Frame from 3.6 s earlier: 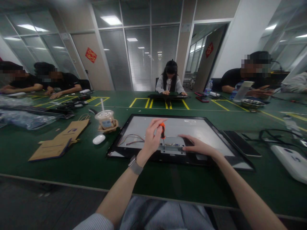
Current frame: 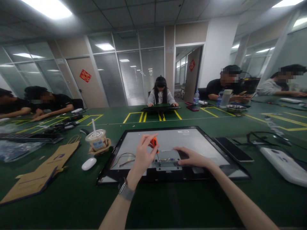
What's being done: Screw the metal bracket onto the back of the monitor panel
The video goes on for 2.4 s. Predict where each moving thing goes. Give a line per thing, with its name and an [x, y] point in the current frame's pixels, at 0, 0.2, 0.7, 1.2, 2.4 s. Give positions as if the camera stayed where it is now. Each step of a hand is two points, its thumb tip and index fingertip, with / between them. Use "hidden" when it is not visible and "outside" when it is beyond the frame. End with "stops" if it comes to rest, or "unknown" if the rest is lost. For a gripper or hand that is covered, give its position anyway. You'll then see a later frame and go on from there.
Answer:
orange-handled screwdriver: [155, 146] [155, 147] [158, 147] [156, 147] [173, 143]
left hand: [157, 144]/[158, 135] [157, 145]/[158, 137] [158, 148]/[162, 136] [156, 145]/[158, 135] [174, 142]/[175, 132]

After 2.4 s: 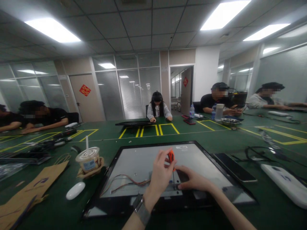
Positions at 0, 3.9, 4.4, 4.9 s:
left hand: [173, 161]/[173, 149] [168, 156]/[174, 152] [172, 159]/[176, 152] [171, 160]/[173, 149]

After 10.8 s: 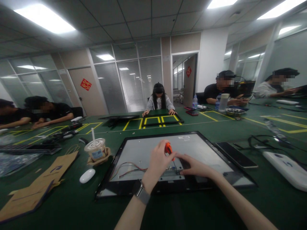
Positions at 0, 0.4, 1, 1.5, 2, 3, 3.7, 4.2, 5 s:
orange-handled screwdriver: [170, 153] [168, 152] [147, 147] [138, 157] [138, 157] [138, 157] [138, 157] [146, 154] [175, 155]
metal bracket: [171, 171] [171, 171] [171, 171] [169, 169] [169, 165] [170, 161] [171, 168] stops
left hand: [173, 151]/[170, 145] [172, 148]/[170, 143] [150, 149]/[156, 143] [159, 161]/[159, 153] [159, 171]/[162, 157] [160, 167]/[162, 154] [159, 175]/[163, 163] [144, 159]/[144, 157] [171, 160]/[172, 155]
right hand: [181, 174]/[174, 155] [181, 174]/[175, 156] [181, 174]/[175, 156] [181, 174]/[174, 155] [181, 170]/[176, 152] [179, 163]/[176, 148] [182, 174]/[174, 158] [179, 161]/[175, 155] [175, 157]/[172, 153]

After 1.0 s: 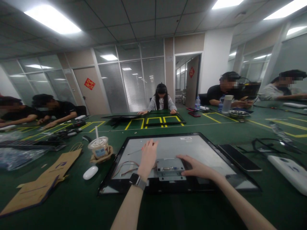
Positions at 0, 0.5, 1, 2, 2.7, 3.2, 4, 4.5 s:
orange-handled screwdriver: [149, 146] [140, 156] [140, 156] [140, 156] [140, 156] [148, 154] [177, 155] [201, 149]
metal bracket: [171, 169] [170, 169] [171, 165] [172, 162] [172, 169] stops
left hand: [152, 149]/[158, 143] [161, 161]/[161, 153] [160, 171]/[163, 157] [161, 167]/[164, 154] [161, 175]/[165, 163] [146, 158]/[146, 156] [173, 160]/[174, 156] [167, 173]/[165, 156]
right hand: [182, 175]/[177, 157] [182, 175]/[176, 156] [182, 171]/[177, 153] [181, 164]/[178, 149] [184, 174]/[176, 158] [181, 162]/[177, 156] [177, 157]/[174, 154] [202, 138]/[199, 142]

